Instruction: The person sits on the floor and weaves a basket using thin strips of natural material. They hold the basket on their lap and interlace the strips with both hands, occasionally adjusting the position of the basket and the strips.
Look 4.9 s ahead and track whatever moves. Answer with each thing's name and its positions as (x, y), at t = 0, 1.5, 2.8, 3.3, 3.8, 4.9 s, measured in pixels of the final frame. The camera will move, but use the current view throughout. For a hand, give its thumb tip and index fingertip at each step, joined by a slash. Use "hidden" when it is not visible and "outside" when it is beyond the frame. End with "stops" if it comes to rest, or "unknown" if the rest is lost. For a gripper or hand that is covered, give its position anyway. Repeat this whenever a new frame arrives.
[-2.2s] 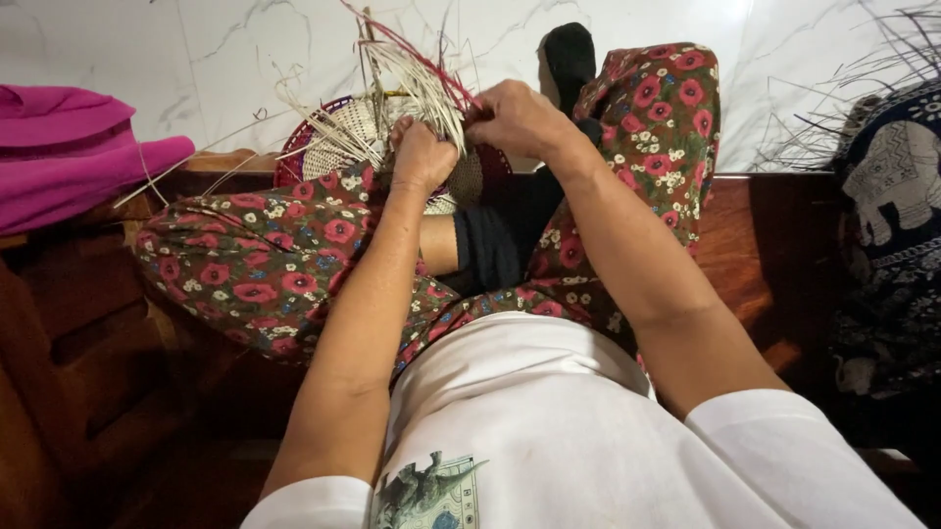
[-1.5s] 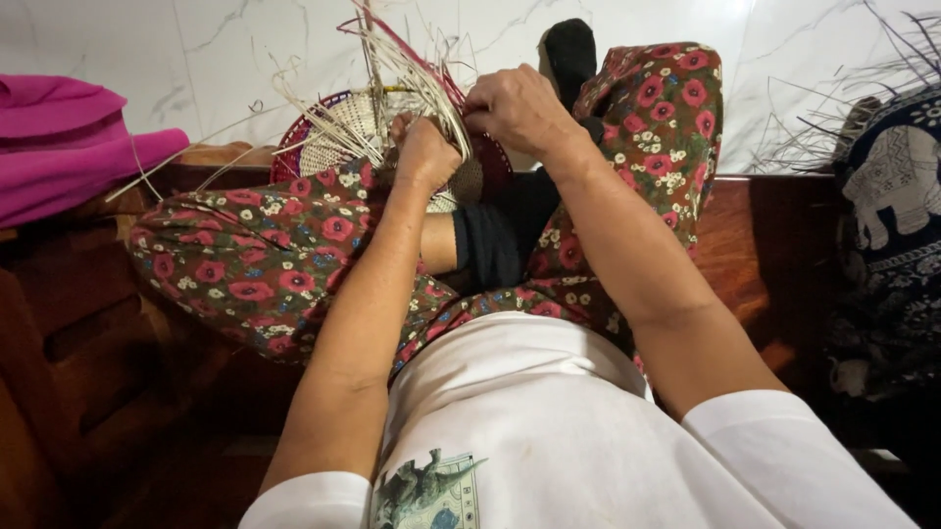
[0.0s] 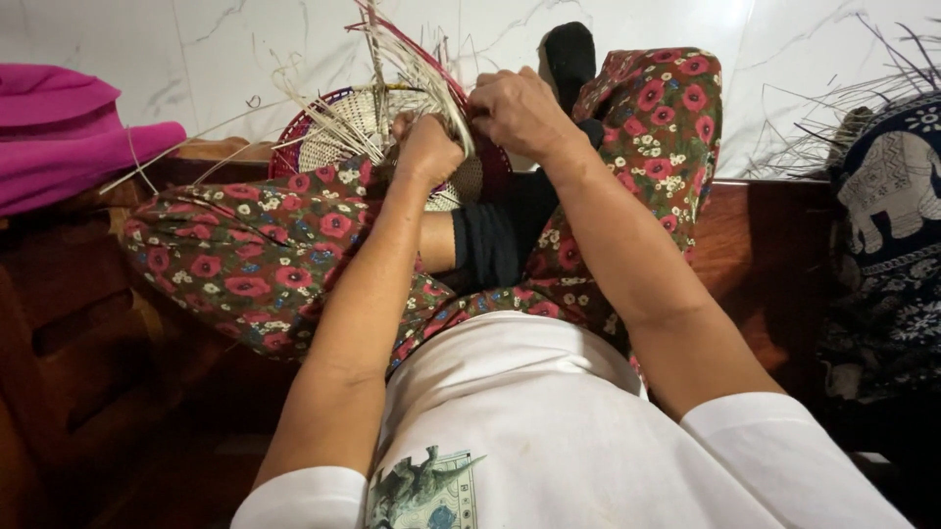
left hand: (458, 144)/(462, 150) (441, 151)/(447, 159) (422, 158)/(418, 173) (449, 139)/(451, 158) (447, 142)/(453, 143) (445, 148)/(449, 159)
right hand: (478, 119)/(478, 118) (481, 124)/(477, 127) (476, 131)/(476, 125) (482, 148)/(473, 142) (470, 112)/(446, 101) (476, 119)/(472, 118)

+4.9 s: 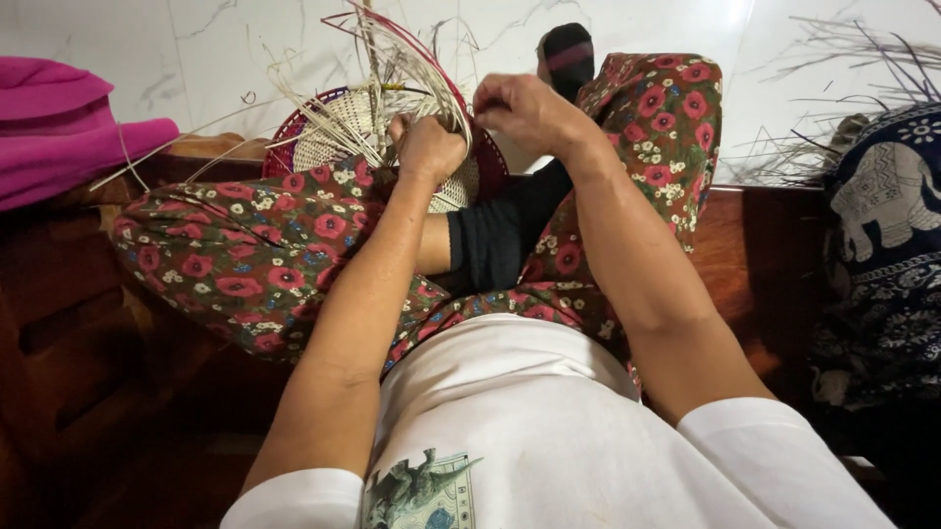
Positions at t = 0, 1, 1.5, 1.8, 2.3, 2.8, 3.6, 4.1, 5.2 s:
cream and maroon woven basket with loose strip ends: (384, 145) (388, 154) (377, 154) (356, 174) (378, 179) (365, 169) (382, 159) (383, 149) (326, 178)
left hand: (447, 147)/(451, 159) (457, 134)/(447, 141) (408, 117)/(421, 130) (457, 97)/(433, 136) outside (439, 61)/(430, 18) (466, 117)/(472, 71) (487, 107)/(478, 106) (428, 78)/(421, 63)
right hand: (480, 119)/(475, 118) (470, 113)/(500, 100) (418, 31)/(420, 80) (436, 98)/(422, 107) (659, 395)/(624, 387) (535, 163)/(513, 153) (479, 139)/(472, 135) outside (418, 149)/(415, 146)

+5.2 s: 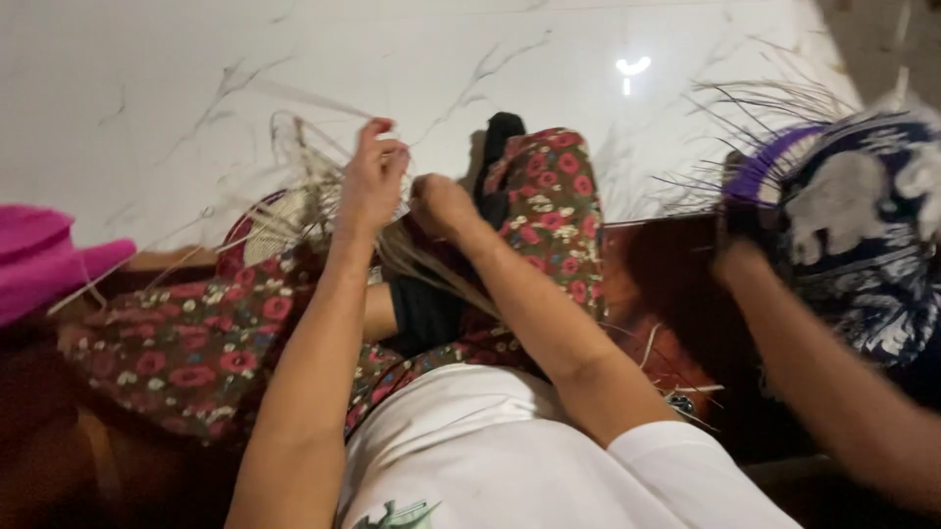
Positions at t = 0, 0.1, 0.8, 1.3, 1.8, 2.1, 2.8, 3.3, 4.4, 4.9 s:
cream and maroon woven basket with loose strip ends: (331, 238) (330, 232) (332, 261) (338, 258) (335, 269) (344, 262) (343, 264) (347, 258) (340, 263) (343, 254)
left hand: (404, 150)/(398, 137) (408, 167)/(412, 151) (428, 199)/(397, 242) (410, 223)/(411, 244) (409, 236)/(431, 232) (441, 199)/(413, 249) (431, 227)/(423, 250) (437, 193)/(409, 244) (376, 239)/(368, 225) (387, 251)/(397, 248)
right hand: (413, 200)/(412, 197) (419, 193)/(417, 186) (433, 232)/(442, 234) (433, 238)/(433, 234) (448, 213)/(457, 219) (447, 213)/(451, 229) (463, 210)/(440, 209) (443, 220)/(446, 227) (423, 251)/(424, 237) (415, 253)/(416, 219)

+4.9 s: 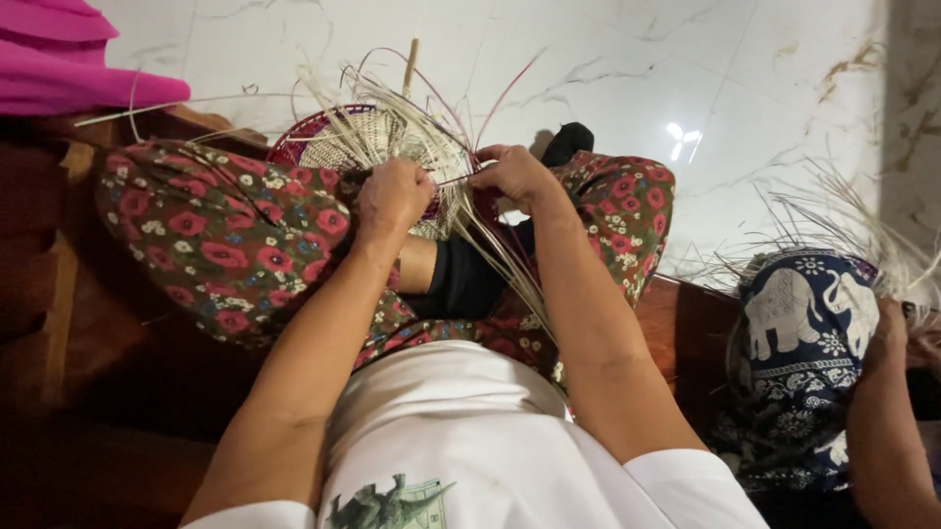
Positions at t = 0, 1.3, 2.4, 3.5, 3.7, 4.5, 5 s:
cream and maroon woven basket with loose strip ends: (382, 168) (384, 164) (392, 168) (407, 167) (396, 162) (379, 156) (372, 154)
left hand: (426, 182)/(433, 185) (429, 152)/(423, 164) (431, 201)/(420, 192) (48, 115)/(58, 136) (5, 130)/(1, 147) (432, 141)/(427, 147) (432, 156)/(428, 155)
right hand: (466, 190)/(468, 162) (479, 173)/(479, 176) (481, 174)/(479, 173) (487, 167)/(487, 172) (484, 165)/(486, 166) (470, 168)/(471, 161) (480, 169)/(472, 155)

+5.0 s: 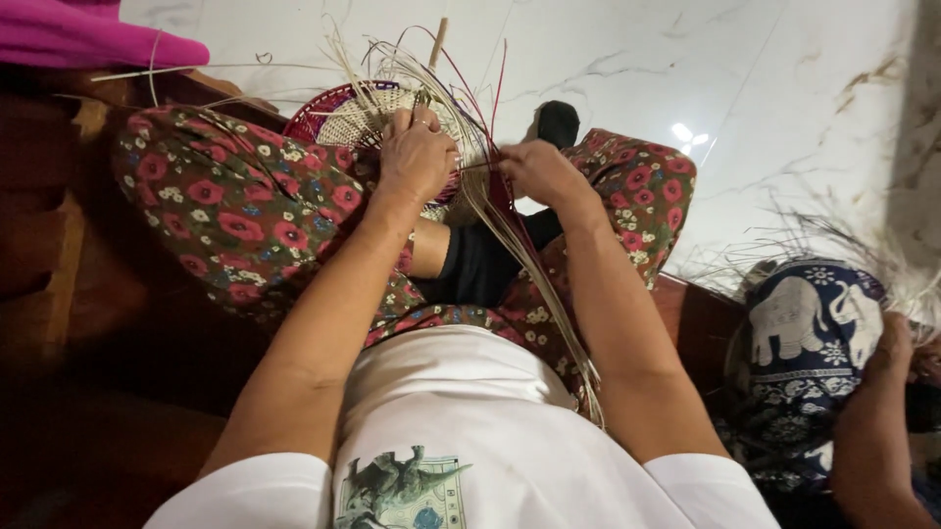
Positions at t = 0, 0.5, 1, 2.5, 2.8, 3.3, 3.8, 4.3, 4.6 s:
right hand: (503, 172)/(495, 157) (456, 74)/(450, 87) (475, 172)/(479, 161) (472, 173)/(476, 167) (466, 135)/(468, 143) (473, 156)/(485, 153) (465, 161)/(477, 159) (470, 155)/(486, 152) (475, 170)/(487, 162)

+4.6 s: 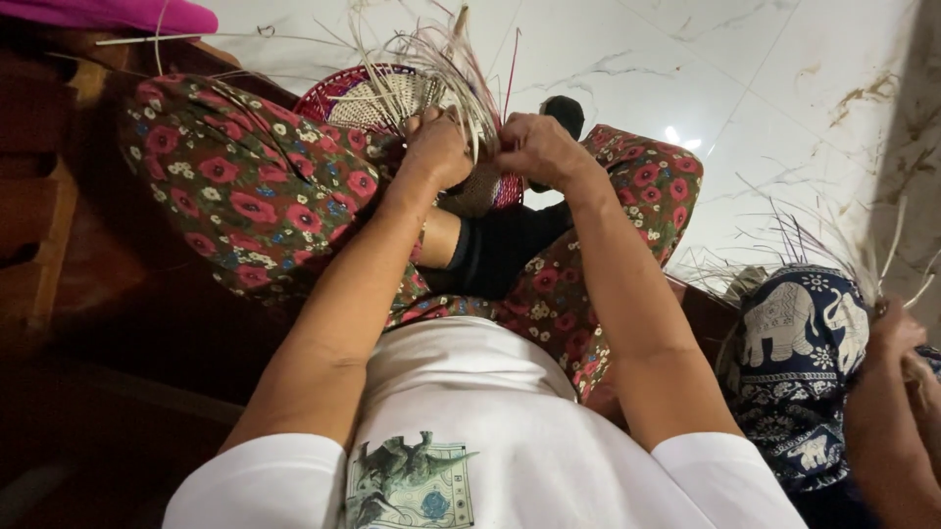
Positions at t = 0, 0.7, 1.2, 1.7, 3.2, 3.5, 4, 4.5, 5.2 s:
cream and maroon woven basket with loose strip ends: (407, 137) (407, 135) (408, 136) (409, 133) (413, 125) (417, 125) (424, 129) (426, 133) (430, 140)
left hand: (464, 155)/(461, 152) (468, 148)/(462, 141) (464, 148)/(462, 149) (463, 149)/(452, 150) (478, 144)/(462, 151) (476, 150)/(467, 149) (463, 151)/(452, 132) (468, 155)/(464, 145) (480, 161)/(470, 149)
right hand: (490, 164)/(502, 156) (489, 169)/(504, 163) (482, 139)/(494, 138) (482, 146)/(499, 145) (490, 150)/(503, 150) (503, 139)/(515, 137) (515, 150)/(522, 151) (513, 149)/(517, 153) (510, 149)/(512, 146)

